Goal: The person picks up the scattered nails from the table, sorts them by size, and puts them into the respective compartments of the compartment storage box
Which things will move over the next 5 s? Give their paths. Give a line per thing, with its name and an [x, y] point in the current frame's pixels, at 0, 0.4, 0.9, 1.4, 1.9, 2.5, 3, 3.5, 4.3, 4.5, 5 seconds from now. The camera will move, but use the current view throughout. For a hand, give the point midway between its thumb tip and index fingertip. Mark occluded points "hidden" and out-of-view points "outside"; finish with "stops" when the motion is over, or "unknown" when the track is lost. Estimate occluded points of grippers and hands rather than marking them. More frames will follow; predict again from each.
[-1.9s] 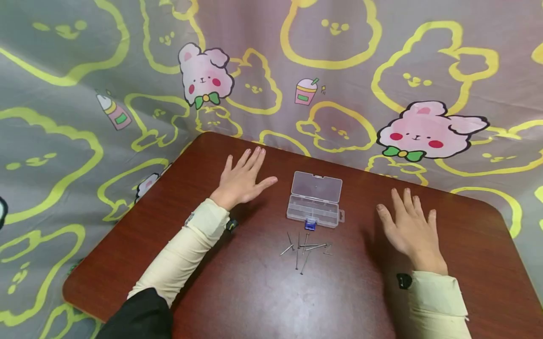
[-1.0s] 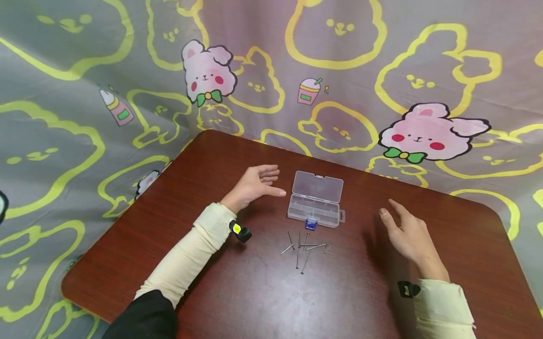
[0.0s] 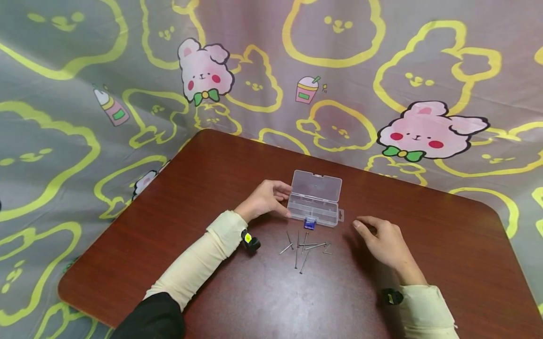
silver nail: [315, 247] [315, 247] [315, 247] [315, 247] [314, 246] [315, 249] [318, 240] [321, 228] [322, 214] [323, 210] [322, 204]
right hand: [355, 221] [346, 230] [338, 232] [326, 240] [323, 244] [326, 245] [329, 238] [336, 230] [334, 217] [335, 213] [334, 209]

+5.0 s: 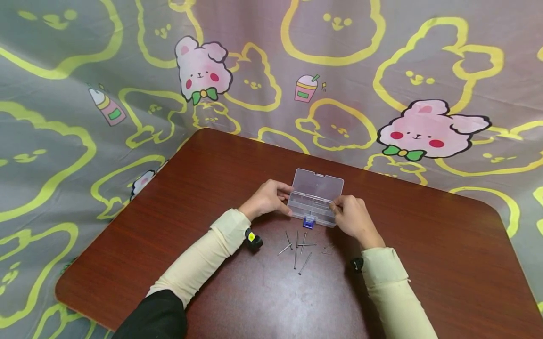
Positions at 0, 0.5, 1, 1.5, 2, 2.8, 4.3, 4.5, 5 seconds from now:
silver nail: [306, 246] [306, 246] [306, 246] [306, 246] [306, 246] [306, 246] [308, 245] [310, 235] [316, 225]
right hand: [333, 209] [333, 208] [330, 206] [330, 204] [328, 212] [322, 232] [314, 243] [319, 238] [326, 228]

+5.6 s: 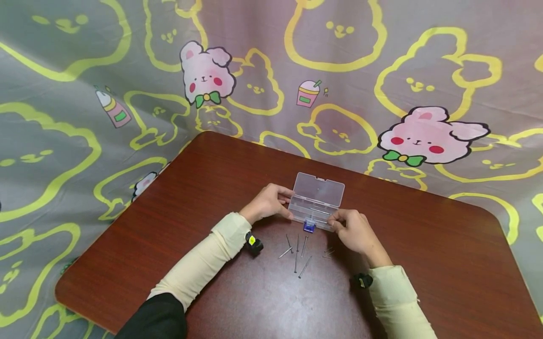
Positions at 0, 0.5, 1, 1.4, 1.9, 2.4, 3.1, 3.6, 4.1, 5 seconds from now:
silver nail: [305, 266] [305, 266] [305, 266] [305, 266] [305, 266] [305, 266] [305, 266] [303, 268] [305, 268] [311, 255]
right hand: [330, 223] [333, 221] [331, 219] [331, 219] [328, 226] [316, 244] [308, 262] [310, 263] [308, 260] [318, 253]

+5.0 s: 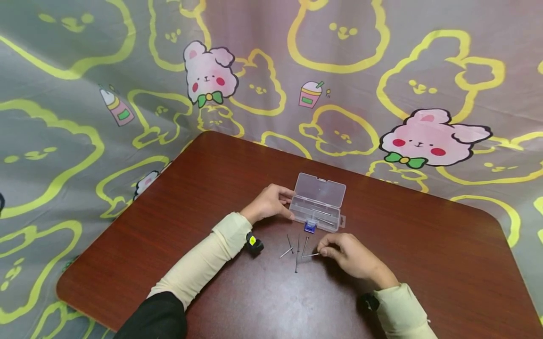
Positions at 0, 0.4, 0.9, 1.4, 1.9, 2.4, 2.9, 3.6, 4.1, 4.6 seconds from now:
silver nail: [311, 255] [313, 247] [315, 240] [318, 221] [320, 212] [321, 207] [319, 205] [320, 207] [320, 212] hidden
right hand: [319, 253] [322, 248] [325, 240] [327, 229] [330, 218] [331, 210] [330, 207] [330, 207] [328, 215] [321, 229]

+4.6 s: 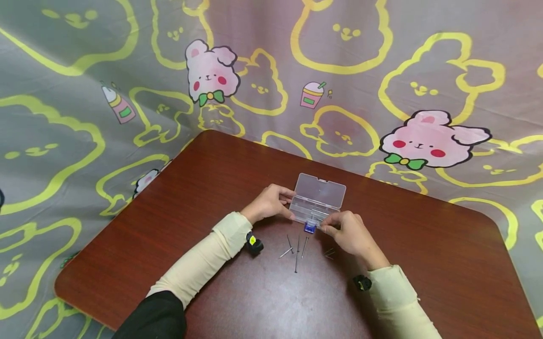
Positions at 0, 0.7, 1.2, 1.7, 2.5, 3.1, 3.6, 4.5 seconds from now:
silver nail: [305, 247] [304, 247] [305, 250] [307, 246] [313, 226] [318, 212] stops
right hand: [322, 229] [307, 244] [314, 250] [315, 243] [322, 229] [326, 215] [329, 212] [325, 214]

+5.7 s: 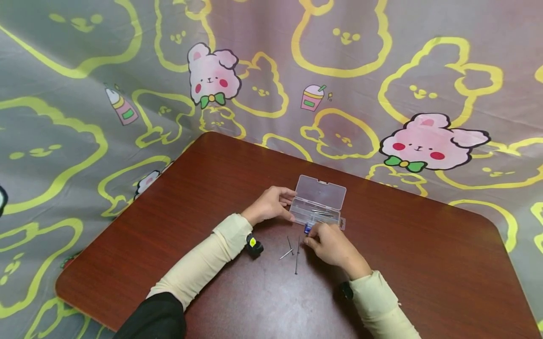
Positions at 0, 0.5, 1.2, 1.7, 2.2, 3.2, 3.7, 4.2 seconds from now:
silver nail: [298, 245] [299, 245] [302, 240] [310, 234] [316, 228] [326, 224] stops
right hand: [306, 244] [303, 253] [311, 249] [315, 240] [323, 230] [332, 221] stops

